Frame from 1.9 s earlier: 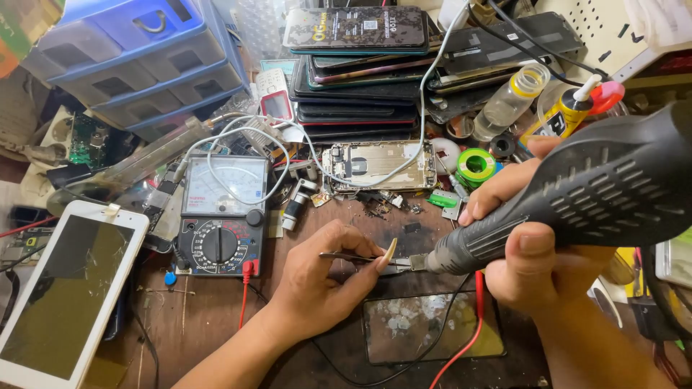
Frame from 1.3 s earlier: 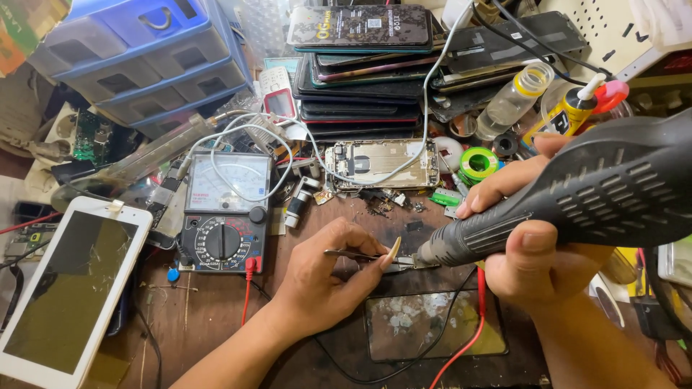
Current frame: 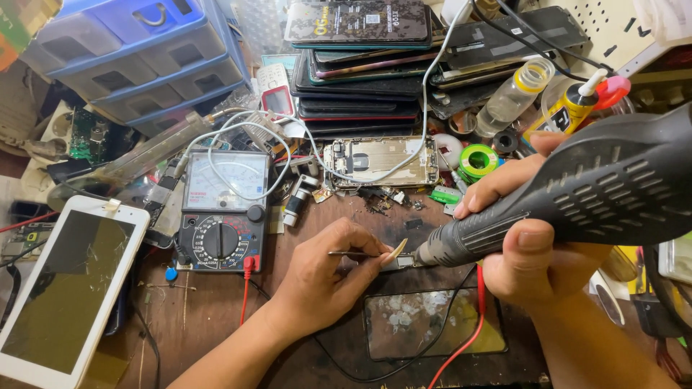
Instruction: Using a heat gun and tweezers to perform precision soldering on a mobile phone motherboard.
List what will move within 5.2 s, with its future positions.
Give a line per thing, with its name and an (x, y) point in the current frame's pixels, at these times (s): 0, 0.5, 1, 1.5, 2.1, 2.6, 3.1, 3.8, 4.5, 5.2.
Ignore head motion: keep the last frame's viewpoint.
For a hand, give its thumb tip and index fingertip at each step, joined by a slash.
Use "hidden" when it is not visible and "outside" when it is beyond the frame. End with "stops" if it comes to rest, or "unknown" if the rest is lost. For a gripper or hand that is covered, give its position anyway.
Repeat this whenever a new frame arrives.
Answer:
black heat gun: (569, 194) (569, 194) (568, 193) (567, 185) (566, 189) (564, 193) (568, 186) (566, 175) (570, 169) (562, 190)
right hand: (522, 223)/(517, 182) (532, 224)/(531, 178) (529, 219)/(535, 172) (531, 211)/(507, 193) (528, 215)/(532, 168) (524, 220)/(526, 178) (533, 212)/(506, 193) (522, 197)/(535, 151) (531, 188)/(544, 146) (520, 214)/(531, 167)

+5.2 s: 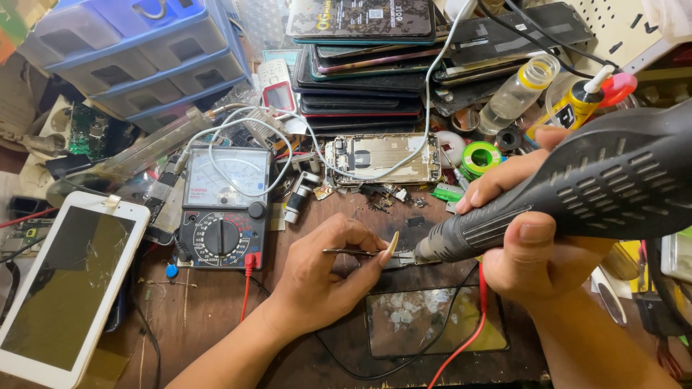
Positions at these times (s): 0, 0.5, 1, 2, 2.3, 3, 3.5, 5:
black heat gun: (568, 188) (577, 177) (582, 167) (572, 183) (579, 171) (582, 175) (571, 186) (591, 175)
right hand: (525, 213)/(535, 165) (526, 202)/(505, 193) (535, 188)/(540, 148) (524, 211)/(507, 193) (531, 194)/(550, 132) (546, 203)/(532, 162) (537, 213)/(529, 171) (544, 196)/(540, 162)

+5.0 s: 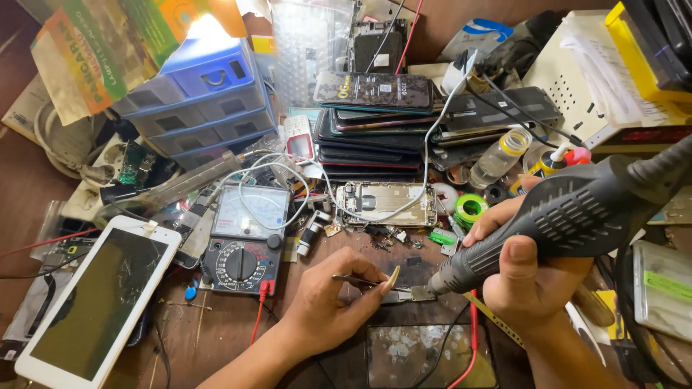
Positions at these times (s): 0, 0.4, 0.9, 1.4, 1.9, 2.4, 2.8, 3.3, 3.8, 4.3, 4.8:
black heat gun: (551, 223) (545, 236) (550, 225) (543, 230) (548, 223) (538, 234) (542, 227) (539, 231) (544, 223) (541, 229) (541, 223)
left hand: (388, 285)/(377, 280) (388, 285)/(376, 282) (387, 288)/(375, 282) (386, 287)/(376, 281) (387, 286)/(377, 281) (385, 284)/(376, 278) (378, 274)/(365, 273) (386, 284)/(374, 279) stops
right hand: (514, 237)/(515, 211) (517, 250)/(522, 207) (523, 241)/(503, 230) (512, 245)/(495, 241) (516, 238)/(515, 208) (500, 251)/(490, 239) (514, 240)/(494, 239) (506, 249)/(484, 253) (515, 236)/(505, 224) (506, 246)/(487, 248) (513, 238)/(494, 231)

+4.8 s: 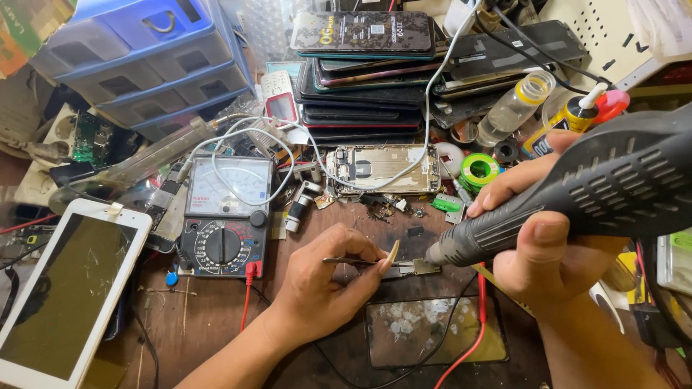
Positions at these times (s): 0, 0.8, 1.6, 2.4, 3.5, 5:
black heat gun: (575, 190) (576, 192) (563, 206) (579, 186) (576, 193) (571, 196)
right hand: (542, 212)/(511, 200) (543, 213)/(504, 222) (529, 232)/(505, 207) (543, 209)/(514, 197) (539, 218)/(529, 167) (527, 222)/(514, 198)

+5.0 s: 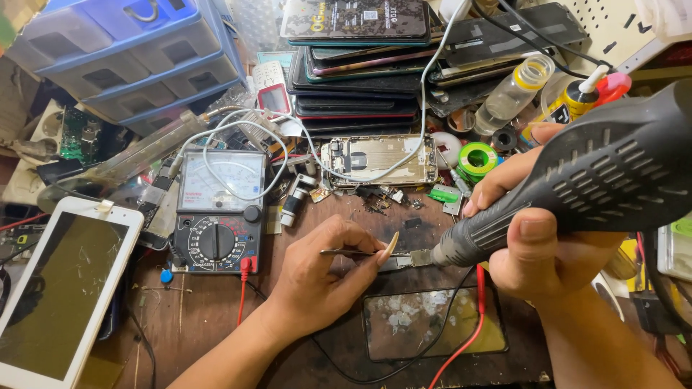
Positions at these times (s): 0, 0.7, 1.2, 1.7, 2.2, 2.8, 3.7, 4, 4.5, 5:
black heat gun: (571, 184) (567, 181) (553, 195) (558, 193) stops
right hand: (525, 211)/(512, 186) (536, 207)/(521, 182) (526, 222)/(514, 187) (528, 221)/(526, 176) (531, 221)/(529, 174) (530, 221)/(514, 188) (525, 224)/(529, 176) (524, 224)/(525, 180) (525, 223)/(512, 192) (523, 227)/(526, 183)

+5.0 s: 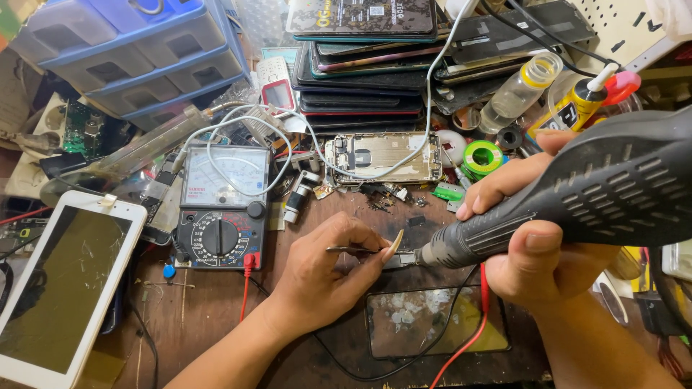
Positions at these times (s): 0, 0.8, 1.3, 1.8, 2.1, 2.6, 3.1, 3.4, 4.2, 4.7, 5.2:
black heat gun: (569, 194) (589, 168) (587, 185) (589, 184) (603, 169) (587, 184) (604, 181) (594, 180) (601, 180) (594, 181) (577, 194)
metal tweezers: (367, 251) (370, 254) (368, 251) (359, 246) (363, 249) (366, 249) (365, 250) (354, 248) (399, 270) (350, 248) (367, 253)
left hand: (385, 250)/(375, 250) (392, 257)/(381, 252) (388, 254)/(379, 248) (383, 248)/(372, 242) (382, 248)/(373, 243) (382, 248)/(369, 245) (382, 247)/(367, 247) (375, 244)/(364, 245) (391, 319)/(397, 298) (372, 246)/(364, 242) (388, 251)/(378, 250)
right hand: (532, 225)/(533, 182) (537, 194)/(573, 117) (548, 209)/(552, 158) (537, 208)/(546, 157) (551, 192)/(544, 150) (537, 210)/(534, 170) (552, 208)/(532, 171) (543, 204)/(530, 177) (557, 201)/(521, 186) (551, 205)/(522, 188) (525, 224)/(526, 174)

